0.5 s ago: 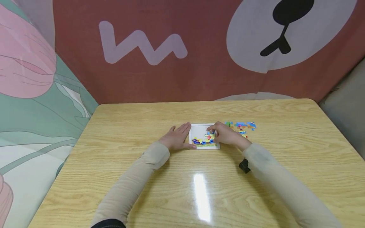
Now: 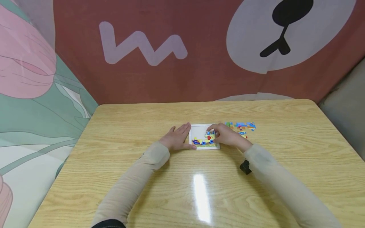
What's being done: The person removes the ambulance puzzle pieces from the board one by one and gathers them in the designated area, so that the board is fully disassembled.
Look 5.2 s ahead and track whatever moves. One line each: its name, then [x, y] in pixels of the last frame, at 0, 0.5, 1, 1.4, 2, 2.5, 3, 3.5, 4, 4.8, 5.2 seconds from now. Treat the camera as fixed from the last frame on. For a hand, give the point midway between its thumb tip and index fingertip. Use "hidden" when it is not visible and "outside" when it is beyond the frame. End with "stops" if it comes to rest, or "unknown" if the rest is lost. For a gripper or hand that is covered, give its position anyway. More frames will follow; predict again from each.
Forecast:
puzzle piece with red cross and windows: [210, 136] [210, 135] [210, 134] [217, 129] [235, 127] [247, 127] [253, 131] [254, 133] stops
right hand: [212, 137] [212, 132] [216, 130] [224, 128] [240, 124] [252, 125] [258, 129] [259, 131] stops

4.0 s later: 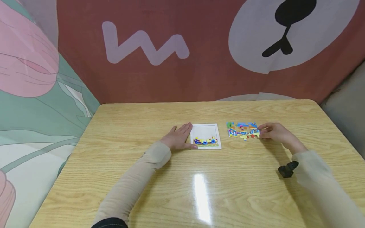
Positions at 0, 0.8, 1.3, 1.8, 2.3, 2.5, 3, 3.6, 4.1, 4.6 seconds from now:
right hand: [261, 132] [260, 133] [260, 133] [260, 132] [259, 132] [260, 133] [259, 134] [259, 135] [259, 133] [243, 127]

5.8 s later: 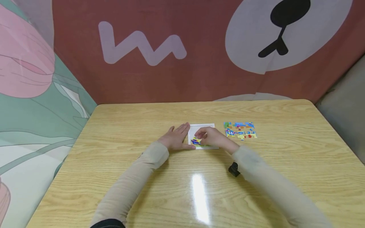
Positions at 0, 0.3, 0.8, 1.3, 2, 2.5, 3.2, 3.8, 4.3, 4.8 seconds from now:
puzzle corner piece with blue stripe: [195, 142] [195, 142] [195, 141] [195, 142] [196, 141] [206, 134] [226, 132] [233, 138] [232, 142] [233, 142]
right hand: [199, 140] [197, 142] [196, 142] [197, 142] [197, 138] [207, 132] [227, 129] [235, 136] [236, 138] [236, 139]

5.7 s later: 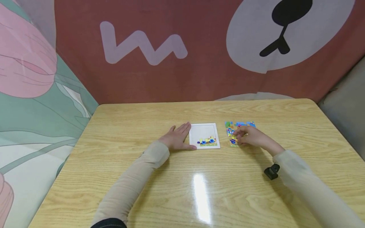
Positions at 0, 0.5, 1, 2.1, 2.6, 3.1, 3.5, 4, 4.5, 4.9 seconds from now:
right hand: [237, 138] [233, 135] [220, 134] [206, 141] stops

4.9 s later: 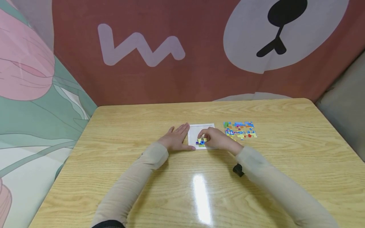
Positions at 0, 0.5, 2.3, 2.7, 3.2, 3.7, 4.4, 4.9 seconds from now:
puzzle edge piece with blue wheel: [202, 142] [202, 142] [240, 136] [243, 140] stops
right hand: [204, 142] [204, 142] [245, 135] [249, 138] stops

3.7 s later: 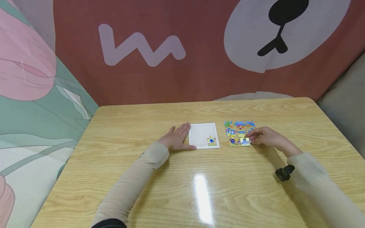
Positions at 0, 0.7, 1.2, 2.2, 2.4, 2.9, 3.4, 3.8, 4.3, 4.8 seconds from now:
right hand: [250, 140] [249, 139] [249, 139] [243, 135] [235, 134] [218, 139] [214, 141] [212, 144] [212, 144] [211, 140]

